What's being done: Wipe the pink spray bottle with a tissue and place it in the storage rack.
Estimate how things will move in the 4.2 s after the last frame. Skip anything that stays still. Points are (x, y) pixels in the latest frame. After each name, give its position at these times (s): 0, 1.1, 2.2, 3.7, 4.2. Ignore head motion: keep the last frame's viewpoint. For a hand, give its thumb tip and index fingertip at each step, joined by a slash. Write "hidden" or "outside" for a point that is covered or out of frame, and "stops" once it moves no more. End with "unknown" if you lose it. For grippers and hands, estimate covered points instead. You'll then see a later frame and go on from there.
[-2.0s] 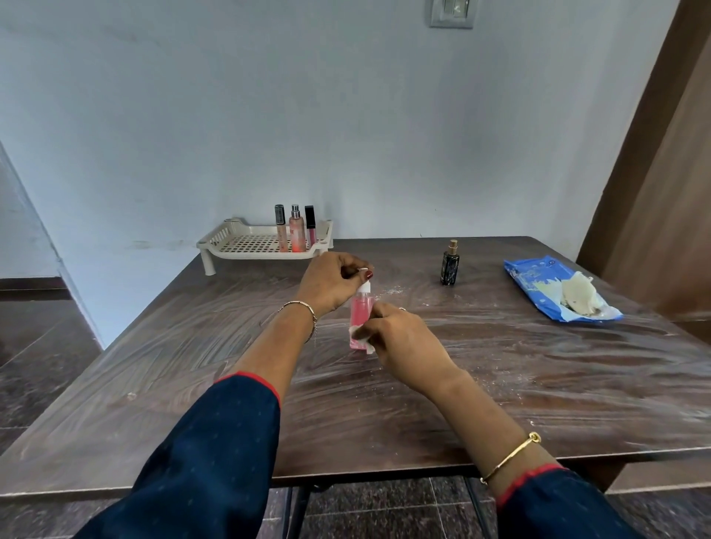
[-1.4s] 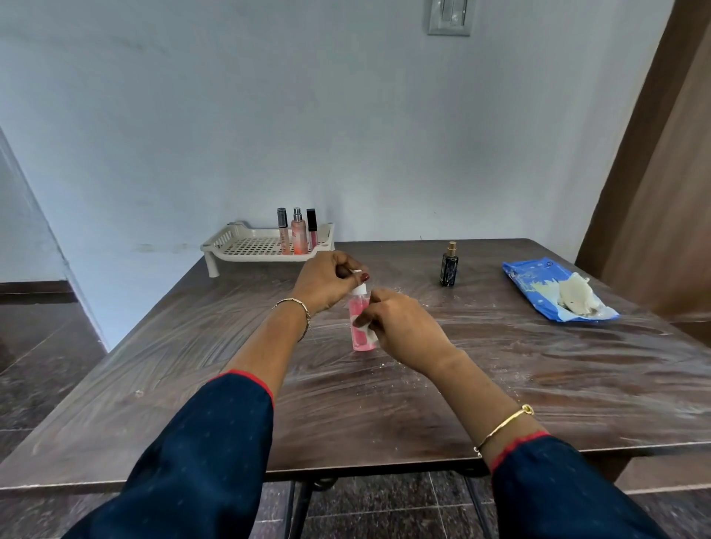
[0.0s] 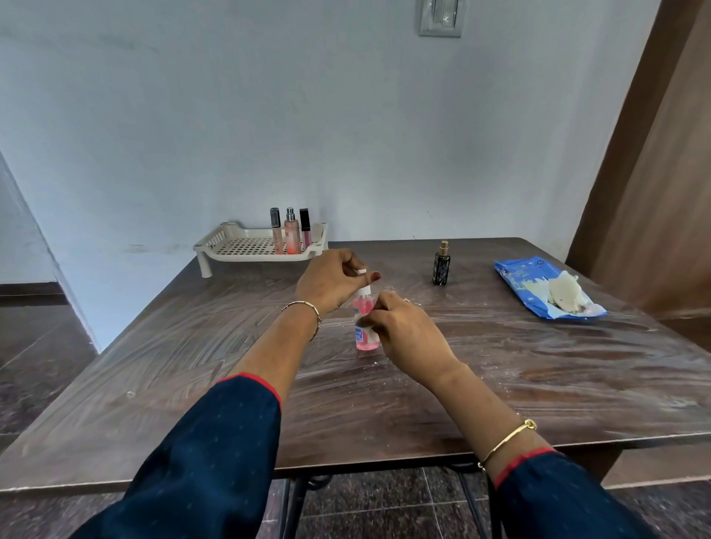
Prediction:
pink spray bottle: (366, 317) (378, 318) (388, 315) (392, 321) (375, 323)
small white tissue: (368, 330) (376, 315) hidden (400, 314) (391, 309)
left hand: (381, 273)/(366, 272) (387, 275)/(377, 272) (405, 272)/(388, 275) (404, 282)/(383, 281) (381, 292)/(383, 285)
right hand: (379, 335)/(359, 324) (386, 331)/(374, 315) (405, 348)/(385, 331) (408, 311)/(391, 303) (398, 310)/(383, 302)

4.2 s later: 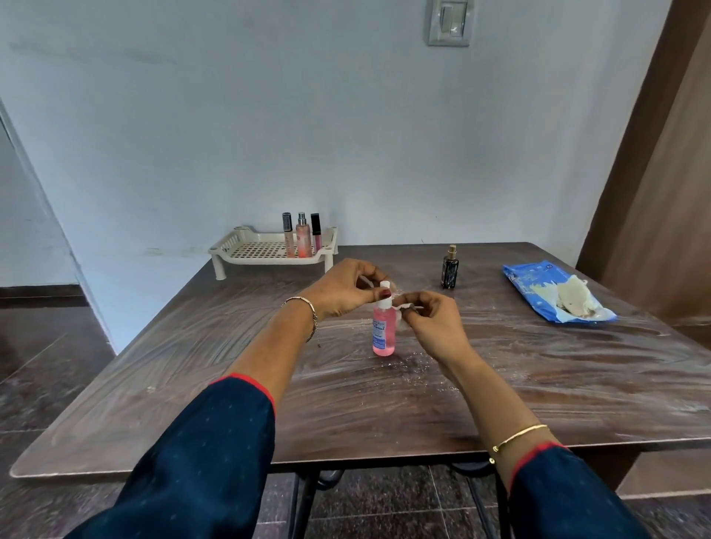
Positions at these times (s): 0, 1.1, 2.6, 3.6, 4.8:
pink spray bottle: (384, 325) (352, 317) (367, 327) (374, 337) (361, 322)
small white tissue: (400, 311) (365, 304) (400, 344) (390, 318) hidden
left hand: (390, 294)/(391, 288) (328, 292)/(333, 286) (360, 315)/(367, 303) (395, 349)/(392, 332) (360, 314)/(377, 310)
right hand: (406, 312)/(392, 303) (374, 337)/(357, 308) (377, 354)/(391, 339) (391, 340)/(384, 318) (371, 321)/(369, 295)

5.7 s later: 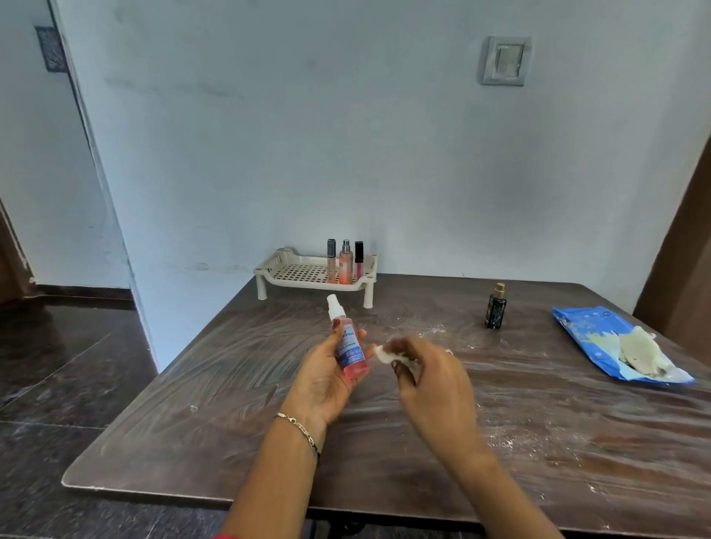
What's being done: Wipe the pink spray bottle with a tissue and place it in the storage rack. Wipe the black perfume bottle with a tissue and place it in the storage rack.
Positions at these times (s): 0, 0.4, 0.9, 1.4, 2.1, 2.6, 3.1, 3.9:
pink spray bottle: (348, 341) (307, 270) (309, 255) (313, 262) stops
black perfume bottle: (495, 309) (495, 309) (495, 309) (495, 309) (495, 309) (495, 309) (495, 310) (462, 343)
small white tissue: (388, 356) (361, 293) (351, 287) (352, 292) (403, 292) (509, 311) (527, 321) (509, 331)
left hand: (345, 325)/(356, 325) (315, 256)/(311, 262) (315, 244)/(312, 251) (325, 259)/(310, 256) (412, 239)/(406, 230) (505, 267)/(513, 263) (497, 289)/(503, 286) (470, 308)/(461, 305)
right hand: (392, 365)/(384, 345) (361, 297)/(360, 288) (348, 288)/(350, 283) (349, 294)/(350, 288) (403, 292)/(405, 287) (510, 311)/(513, 305) (526, 324)/(535, 315) (512, 336)/(519, 320)

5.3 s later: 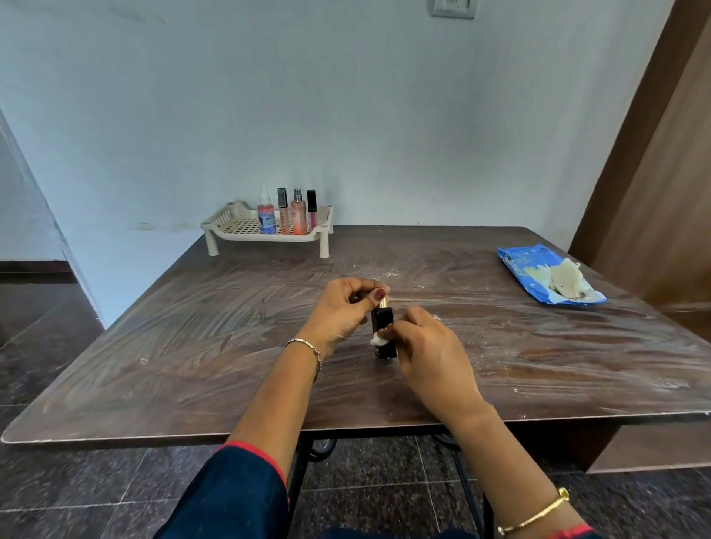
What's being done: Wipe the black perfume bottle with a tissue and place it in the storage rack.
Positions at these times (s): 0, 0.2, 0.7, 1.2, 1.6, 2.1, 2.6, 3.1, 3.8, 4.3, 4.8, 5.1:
black perfume bottle: (383, 327) (384, 332) (383, 328) (400, 329) (398, 328) (405, 334) (403, 326) (403, 324) (415, 336) (413, 328) stops
small white tissue: (379, 339) (378, 312) (386, 366) (399, 310) (395, 340) (398, 313) (400, 346) (399, 361) (409, 317) (414, 356) (424, 344) (434, 318)
left hand: (386, 290)/(390, 287) (384, 292)/(387, 289) (386, 291)/(387, 288) (411, 293)/(398, 293) (407, 296)/(395, 293) (417, 294)/(400, 292) (417, 294)/(401, 291) (418, 295)/(402, 290) (429, 294)/(406, 292) (415, 305)/(407, 295) (421, 305)/(398, 309) (420, 294)/(413, 297)
right hand: (393, 342)/(387, 338) (392, 315)/(386, 311) (404, 362)/(387, 362) (415, 315)/(404, 304) (414, 346)/(397, 339) (415, 317)/(403, 308) (421, 351)/(405, 344) (417, 365)/(401, 359) (426, 325)/(411, 310) (437, 361)/(415, 356) (442, 350)/(427, 344) (449, 327)/(434, 316)

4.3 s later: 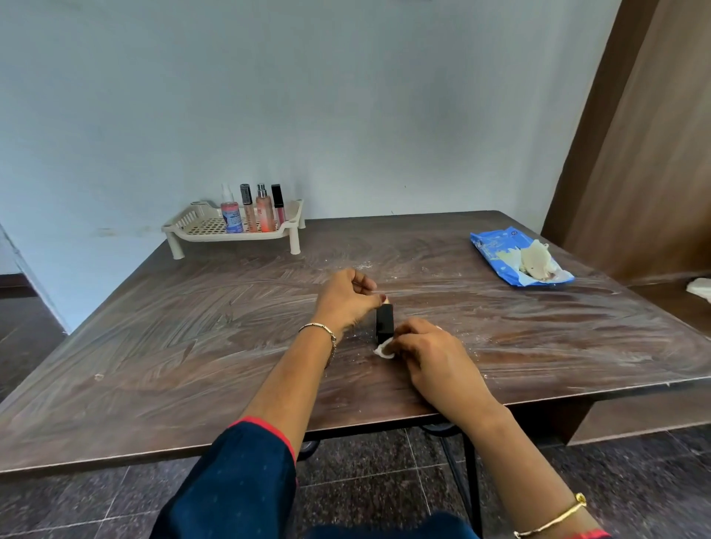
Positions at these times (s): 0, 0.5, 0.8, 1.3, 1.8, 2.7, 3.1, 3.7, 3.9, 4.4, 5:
black perfume bottle: (384, 320) (386, 318) (386, 320) (391, 318) (404, 326) (403, 328) (401, 322) (393, 325) (390, 318) (393, 325) (388, 316)
small white tissue: (384, 349) (394, 336) (402, 309) (387, 337) (405, 308) (398, 316) (411, 351) (391, 305) (397, 320) (390, 312) (411, 341)
left hand: (385, 297)/(375, 288) (391, 296)/(369, 302) (389, 285)/(383, 289) (399, 281)/(389, 286) (422, 286)/(402, 283) (414, 286)/(393, 283) (414, 286)/(390, 283) (404, 285)/(377, 285) (401, 284)/(375, 283) (404, 284)/(381, 282) (405, 287)/(397, 297)
right hand: (408, 353)/(386, 349) (412, 341)/(397, 337) (417, 317)/(401, 307) (409, 347)/(385, 340) (422, 316)/(404, 306) (415, 325)/(400, 318) (432, 353)/(413, 352) (391, 306)/(392, 304) (399, 327)/(396, 323) (392, 308)/(398, 298) (398, 345)/(409, 339)

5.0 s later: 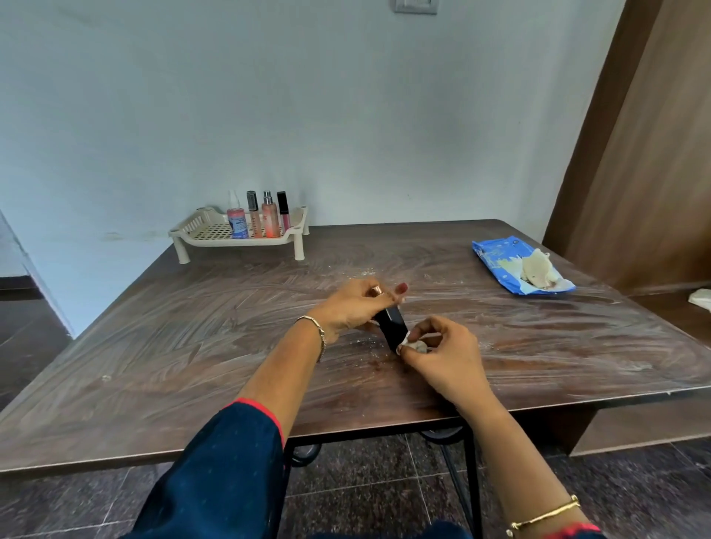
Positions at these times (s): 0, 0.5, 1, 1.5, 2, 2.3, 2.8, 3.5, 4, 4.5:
black perfume bottle: (391, 322) (392, 302) (366, 316) (359, 300) (353, 306) (360, 306) (358, 305) (339, 315) (336, 315) (347, 325)
small white tissue: (413, 347) (402, 326) (367, 288) (364, 321) (359, 303) (363, 299) (366, 326) (348, 332) (341, 323) (346, 284)
left hand: (408, 294)/(399, 304) (393, 321)/(392, 300) (372, 325)/(382, 306) (351, 307)/(370, 299) (348, 318)/(364, 303) (354, 316)/(370, 301) (351, 316)/(361, 305) (300, 305)/(342, 296) (296, 304)/(345, 300) (301, 293)/(363, 293)
right hand: (401, 351)/(411, 345) (400, 326)/(407, 322) (370, 301)/(365, 287) (377, 341)/(363, 318) (367, 331)/(355, 299) (373, 323)/(364, 294) (376, 356)/(362, 326) (363, 350)/(344, 328) (344, 353)/(335, 326) (361, 311)/(351, 285)

